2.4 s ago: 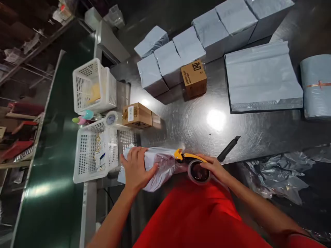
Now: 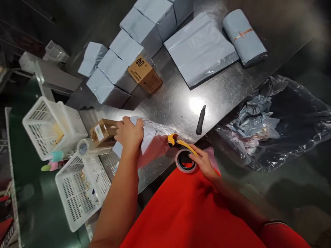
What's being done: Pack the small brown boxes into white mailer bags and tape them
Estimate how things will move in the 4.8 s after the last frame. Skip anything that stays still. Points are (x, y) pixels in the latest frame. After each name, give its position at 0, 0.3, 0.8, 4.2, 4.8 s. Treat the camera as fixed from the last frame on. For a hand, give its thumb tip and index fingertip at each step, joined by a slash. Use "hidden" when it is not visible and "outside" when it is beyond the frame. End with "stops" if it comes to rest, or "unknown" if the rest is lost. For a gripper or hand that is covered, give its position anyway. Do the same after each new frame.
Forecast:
filled white mailer package: (147, 141) (147, 142) (145, 142) (91, 101) (91, 101)
small brown box with black logo: (144, 74) (144, 74) (144, 74) (147, 67) (154, 107)
small brown box with white label: (104, 132) (104, 132) (104, 132) hidden (121, 127)
left hand: (140, 118)/(131, 118) (146, 123)/(135, 113) (158, 136)/(153, 125) unknown
right hand: (189, 155)/(187, 145) (188, 157)/(185, 147) (191, 160)/(190, 149) (136, 76)/(142, 60) (153, 110)/(139, 93)

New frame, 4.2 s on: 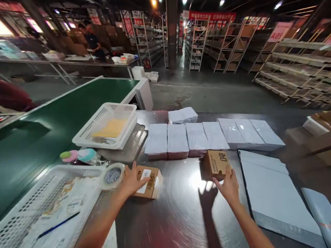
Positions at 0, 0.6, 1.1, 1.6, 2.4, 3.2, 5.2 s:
small brown box with black logo: (217, 165) (202, 211) outside outside outside outside (208, 222)
small brown box with white label: hidden (146, 185) outside hidden hidden outside hidden
right hand: (214, 177)/(225, 169) (211, 234)/(210, 198) outside outside/(224, 247) outside outside (285, 186)/(275, 183)

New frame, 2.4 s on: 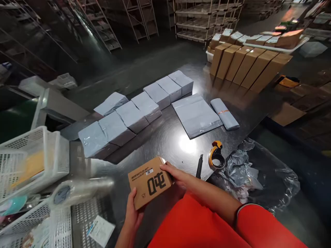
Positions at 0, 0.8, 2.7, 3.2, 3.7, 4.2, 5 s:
yellow tape dispenser: (216, 156) (216, 153) hidden hidden (220, 149) stops
small brown box with black logo: (151, 182) (141, 183) (154, 154) (147, 183) stops
white mailer bag: hidden hidden (177, 107) (158, 144) (145, 159) (70, 96) outside
left hand: (138, 187)/(140, 181) (136, 185)/(135, 178) (156, 158)/(148, 147) (141, 139)/(140, 122) (116, 150)/(123, 151) (87, 153)/(96, 147) (83, 144)/(79, 146)
right hand: (158, 164)/(160, 166) (207, 161)/(210, 153) (182, 101)/(179, 104) (157, 123)/(151, 124) (159, 126)/(158, 127) (140, 124)/(137, 124) (118, 112)/(111, 110)

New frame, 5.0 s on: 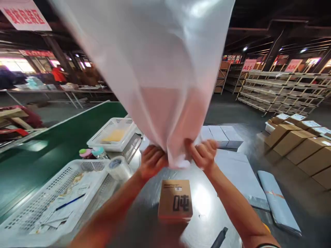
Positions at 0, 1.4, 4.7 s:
white mailer bag: (163, 83) (178, 172) hidden
left hand: (160, 148)/(155, 147) (157, 217)/(159, 212) unknown
right hand: (189, 143)/(186, 139) (194, 214)/(192, 220) unknown

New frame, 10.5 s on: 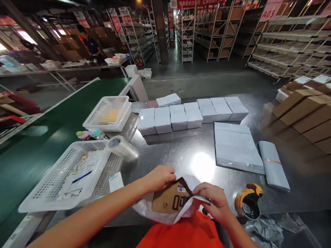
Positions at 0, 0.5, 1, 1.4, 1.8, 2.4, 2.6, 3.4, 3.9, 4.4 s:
small brown box with black logo: (172, 198) (182, 207) (175, 198) (176, 190) hidden hidden hidden hidden hidden hidden
white mailer bag: (171, 212) (182, 216) (181, 203) (181, 200) (181, 198) (179, 200) (179, 198) (179, 199) (178, 200) (178, 197)
left hand: (170, 182)/(169, 185) (180, 195)/(194, 193) (153, 185)/(172, 173) (154, 199)/(165, 183) (156, 187)/(158, 189) (154, 184)/(154, 191) (154, 182)/(156, 185) (153, 183)/(154, 189) (155, 181)/(155, 187) (153, 183)/(154, 186)
right hand: (197, 197)/(196, 204) (213, 210)/(212, 207) (208, 186)/(209, 195) (212, 186)/(212, 194) (217, 192)/(214, 199) (218, 190)/(213, 198) (212, 193)/(211, 194) (220, 187)/(214, 192) (210, 184)/(209, 191) (215, 175)/(218, 170)

